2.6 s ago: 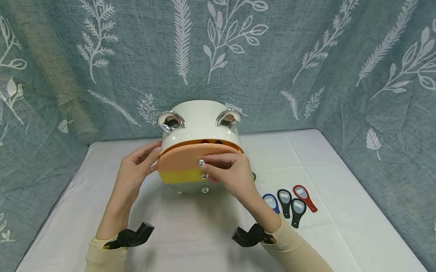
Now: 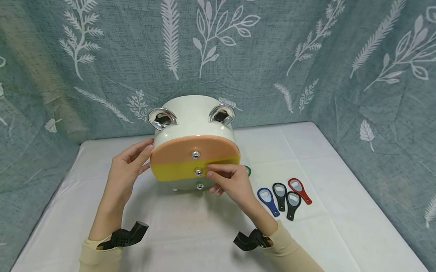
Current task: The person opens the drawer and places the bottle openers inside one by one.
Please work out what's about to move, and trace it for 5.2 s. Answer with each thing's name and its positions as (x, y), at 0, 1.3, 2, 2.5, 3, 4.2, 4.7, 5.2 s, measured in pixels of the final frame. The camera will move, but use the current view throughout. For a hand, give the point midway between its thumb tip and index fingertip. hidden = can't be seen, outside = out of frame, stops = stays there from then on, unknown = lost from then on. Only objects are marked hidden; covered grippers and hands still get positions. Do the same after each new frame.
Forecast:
yellow drawer: (196, 171) (194, 171) (194, 171) (194, 172) (195, 183) (195, 190) stops
right hand: (200, 169) (189, 172) (188, 172) (187, 174) (188, 192) (189, 206) (241, 198) (286, 183)

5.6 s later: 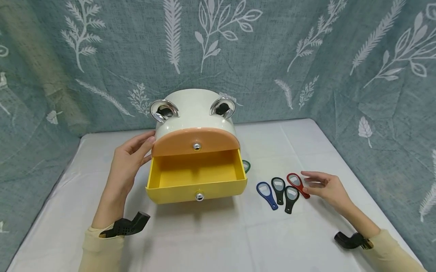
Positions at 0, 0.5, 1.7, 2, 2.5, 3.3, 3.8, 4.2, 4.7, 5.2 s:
red bottle opener: (298, 184) (298, 185) (296, 182) (295, 181) (291, 171) (242, 155) (210, 162) (198, 172) (197, 182) (197, 182)
right hand: (291, 180) (288, 182) (290, 183) (290, 181) (285, 172) (241, 157) (210, 163) (202, 164) (243, 155) (269, 169)

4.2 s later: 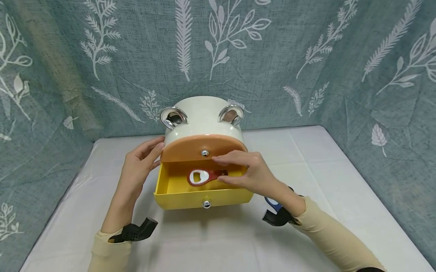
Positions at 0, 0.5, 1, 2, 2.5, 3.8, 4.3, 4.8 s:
red bottle opener: (206, 177) (206, 187) stops
right hand: (210, 169) (251, 161) (278, 176) (243, 171) (244, 173) (246, 177) (247, 177) (254, 173)

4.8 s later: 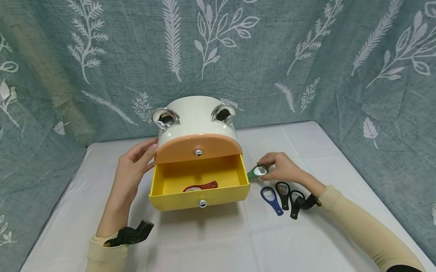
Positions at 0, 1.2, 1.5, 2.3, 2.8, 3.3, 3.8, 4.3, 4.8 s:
green bottle opener: (256, 173) (245, 154) (227, 157) (224, 180) stops
right hand: (249, 171) (241, 155) (224, 157) (256, 161) (263, 184) (259, 185) (257, 192) stops

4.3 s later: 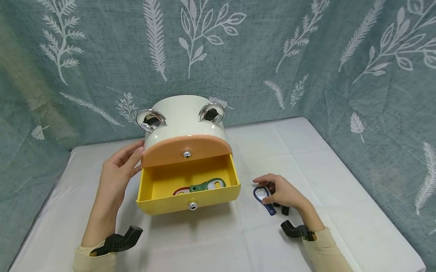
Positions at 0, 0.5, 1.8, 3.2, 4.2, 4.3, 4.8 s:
blue bottle opener: (264, 199) (265, 199) (268, 199) (233, 160) (206, 167) stops
right hand: (247, 190) (248, 192) (251, 182) (224, 148) (214, 165) (214, 169) (210, 185)

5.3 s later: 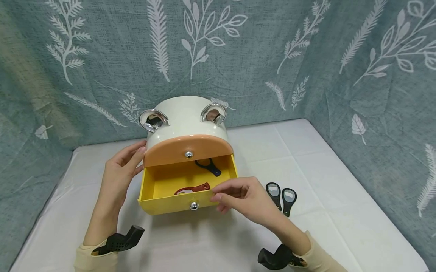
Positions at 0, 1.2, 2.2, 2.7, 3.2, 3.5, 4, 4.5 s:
yellow drawer: (190, 190) (189, 189) (189, 183) (189, 177) (189, 171) stops
red bottle opener: (191, 190) (191, 190) (191, 176) hidden hidden hidden hidden hidden
right hand: (205, 194) (186, 204) (184, 189) (184, 182) (184, 172) (185, 172) (194, 184) (189, 185)

